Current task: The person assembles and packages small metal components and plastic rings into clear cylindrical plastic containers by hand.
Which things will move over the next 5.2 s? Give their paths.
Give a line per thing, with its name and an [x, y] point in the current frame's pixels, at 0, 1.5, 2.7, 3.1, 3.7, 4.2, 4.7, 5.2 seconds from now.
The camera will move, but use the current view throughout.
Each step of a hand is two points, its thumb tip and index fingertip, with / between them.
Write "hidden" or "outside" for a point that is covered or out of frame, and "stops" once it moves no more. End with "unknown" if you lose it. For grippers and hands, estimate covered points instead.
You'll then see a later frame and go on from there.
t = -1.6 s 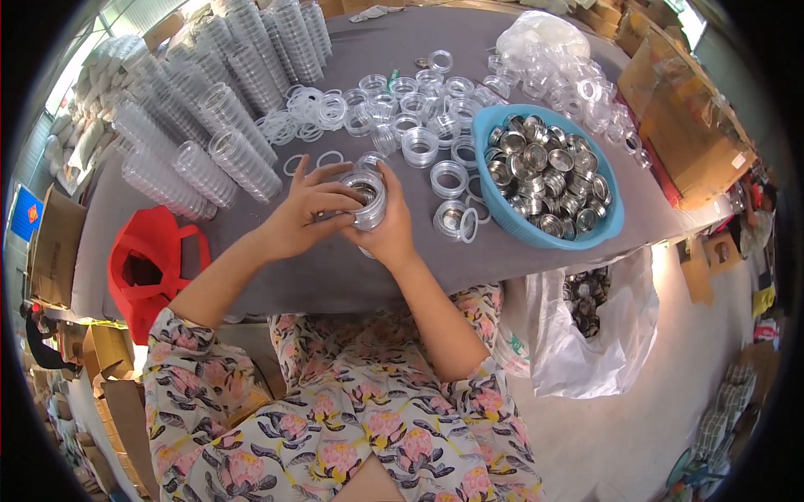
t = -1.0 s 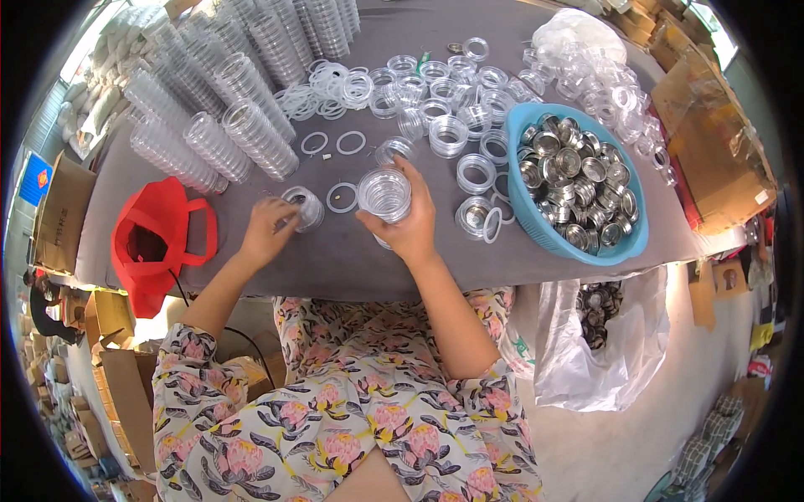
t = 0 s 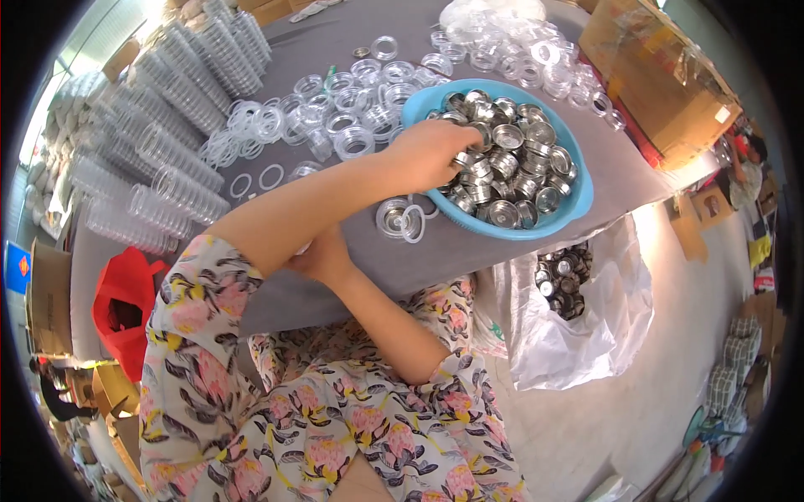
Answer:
clear lid with metal strainer: hidden [234, 243] [213, 258] [213, 258] [213, 258] [213, 258] hidden hidden
clear lid with metal strainer: hidden hidden [300, 222] [302, 223] [307, 221] [228, 220] [222, 245] [222, 245]
left hand: [458, 163]/[474, 152] [236, 264]/[236, 253] [283, 245]/[289, 228] [296, 258]/[302, 227] [300, 253]/[304, 243] [228, 239]/[227, 233] [313, 228]/[313, 215] [475, 189]/[473, 178]
right hand: [272, 252]/[284, 207] [290, 254]/[309, 198] [284, 253]/[306, 200] [288, 254]/[308, 200] [294, 258]/[315, 194] [299, 257]/[318, 205] [296, 260]/[314, 209] [293, 258]/[302, 217]

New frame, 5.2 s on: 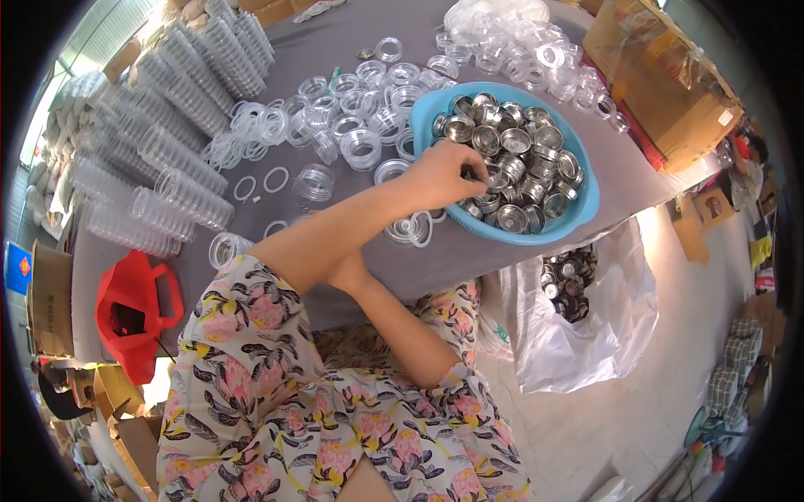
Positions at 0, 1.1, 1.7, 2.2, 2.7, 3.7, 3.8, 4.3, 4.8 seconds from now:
clear lid with metal strainer: hidden [271, 225] [220, 245] [213, 251] [213, 251] [213, 251] [213, 251] hidden hidden
clear lid with metal strainer: hidden hidden hidden hidden hidden [310, 236] [307, 239] [215, 223] [207, 249]
round metal strainer: hidden hidden hidden hidden [446, 164] [311, 236] [309, 240] hidden hidden
left hand: [480, 193]/[478, 182] [269, 238]/[271, 229] [228, 262]/[224, 253] [471, 207]/[487, 191] [461, 182]/[460, 173] [314, 264]/[315, 251] [318, 260]/[315, 251] [221, 240]/[220, 233] [314, 246]/[315, 223]

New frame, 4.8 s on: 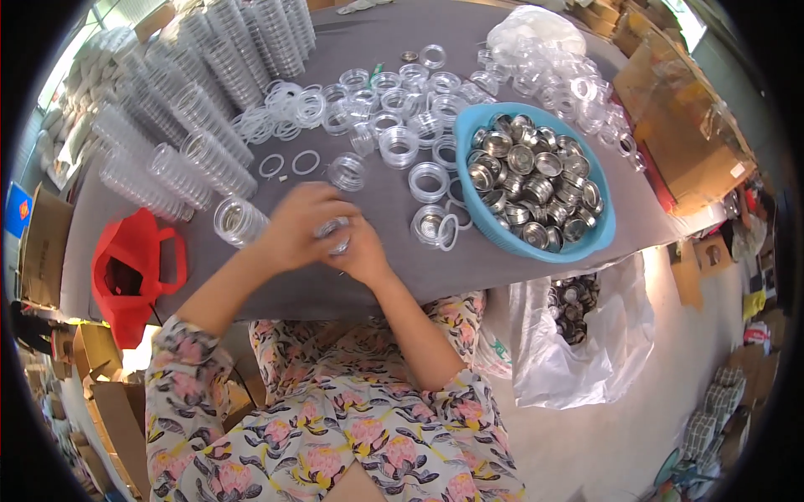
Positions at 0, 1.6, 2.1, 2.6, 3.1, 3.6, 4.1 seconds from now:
stack of clear plastic lids: [334, 236] [338, 234] [336, 237] [343, 230] [353, 217] [352, 220] [340, 219]
clear lid with metal strainer: hidden [262, 199] [240, 209] [217, 220] stops
left hand: [343, 233]/[349, 210] [274, 221]/[276, 216] [274, 226]/[261, 214] [513, 211]/[511, 199] [405, 215]/[403, 201] [352, 246]/[352, 236] [341, 261]/[343, 250]
right hand: [318, 253]/[336, 208] [327, 259]/[342, 201] [328, 257]/[340, 207] [358, 256]/[372, 216] [353, 236]/[364, 201] [339, 247]/[355, 191] [332, 259]/[344, 199]

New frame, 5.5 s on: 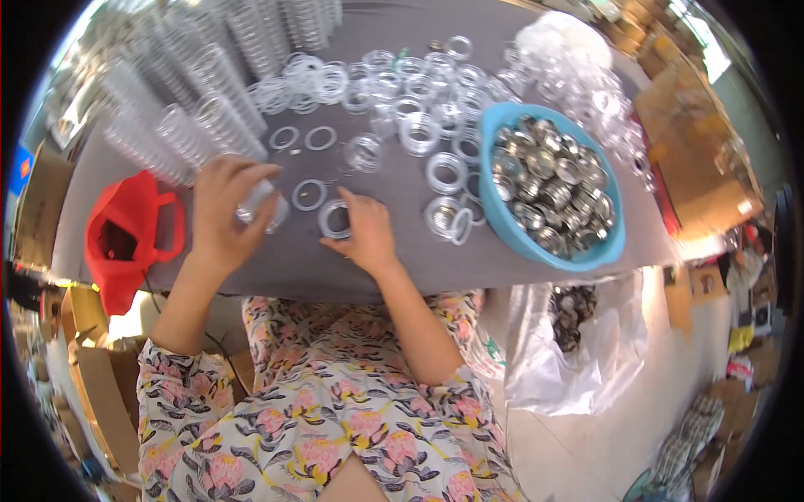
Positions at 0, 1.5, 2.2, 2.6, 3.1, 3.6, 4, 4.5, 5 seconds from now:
stack of clear plastic lids: [186, 138] [186, 138] [186, 138] [186, 138] [186, 138] [186, 138] [186, 138] [197, 136] [207, 141]
clear lid with metal strainer: hidden [343, 220] [341, 221] [337, 212] [330, 240] [213, 163] [227, 165] [220, 166] [220, 166]
left hand: [282, 196]/[286, 168] [340, 245]/[348, 226] [338, 242]/[338, 234] [331, 224]/[336, 219] [296, 221]/[322, 212] [222, 184]/[218, 178] [240, 188]/[237, 176] [225, 154]/[181, 151] [235, 164]/[195, 158]
right hand: [331, 239]/[347, 190] [370, 216]/[377, 179] [372, 213]/[371, 184] [378, 202]/[373, 180] [374, 201]/[364, 190] [369, 201]/[360, 194] [374, 206]/[368, 197] [374, 202]/[367, 197] [389, 197]/[384, 191]

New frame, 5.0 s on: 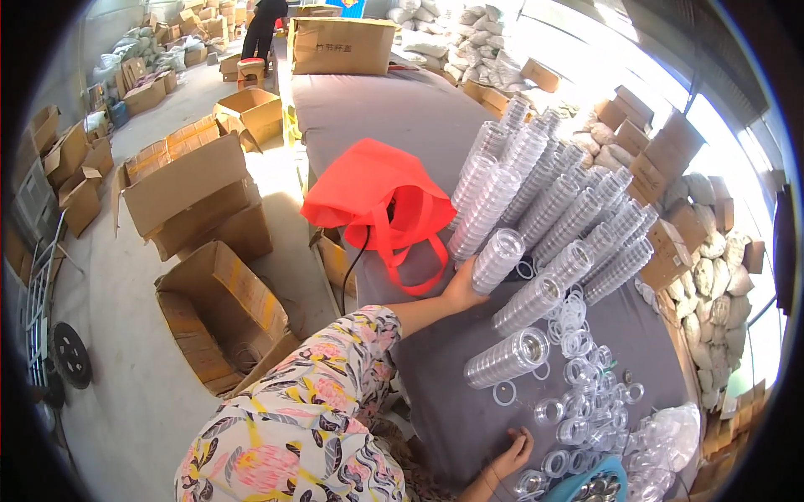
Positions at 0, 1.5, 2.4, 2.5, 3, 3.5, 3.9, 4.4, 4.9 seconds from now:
stack of clear plastic lids: [498, 261] [447, 323] [523, 422] [534, 427] [547, 425] [544, 426] [545, 435] [538, 435] [537, 439]
round metal strainer: hidden hidden hidden hidden hidden outside [565, 440] hidden hidden
clear lid with metal strainer: hidden hidden hidden hidden hidden hidden [560, 436] [569, 432] [539, 333]
left hand: [488, 297]/[479, 254] [422, 367]/[442, 331] [486, 443]/[513, 427] [486, 445]/[518, 435] outside outside [539, 443]/[553, 444] [552, 435]/[555, 435] [520, 343]/[532, 338]
right hand: [523, 436]/[523, 428] [431, 333]/[471, 309] [512, 427]/[556, 435] [521, 430]/[562, 440] [525, 419]/[562, 431] [530, 424]/[566, 433] [526, 423]/[573, 435] stops

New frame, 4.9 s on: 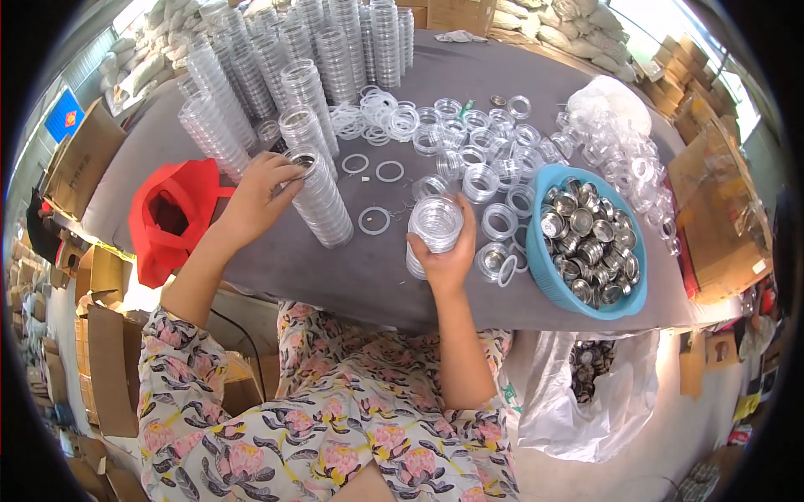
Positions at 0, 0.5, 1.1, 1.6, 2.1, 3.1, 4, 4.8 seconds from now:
stack of clear plastic lids: [433, 230] [425, 216] [432, 225] [438, 237] [439, 237] [436, 234] [428, 232] [415, 219]
clear lid with metal strainer: hidden hidden hidden [442, 223] [441, 226] [437, 219] hidden [285, 158]
round metal strainer: hidden hidden [577, 261] [443, 220] [442, 219] [440, 217] hidden hidden
left hand: [299, 187]/[303, 173] [516, 279]/[538, 262] [557, 277]/[567, 270] [431, 250]/[437, 236] [432, 249]/[442, 237] [429, 243]/[439, 232] [344, 183]/[345, 161] [557, 258]/[558, 250]
right hand: [402, 234]/[462, 196] [416, 237]/[449, 204] [408, 233]/[457, 200] [411, 237]/[458, 204] [412, 238]/[460, 205] [408, 241]/[457, 203] [400, 242]/[448, 209] [396, 242]/[436, 207]

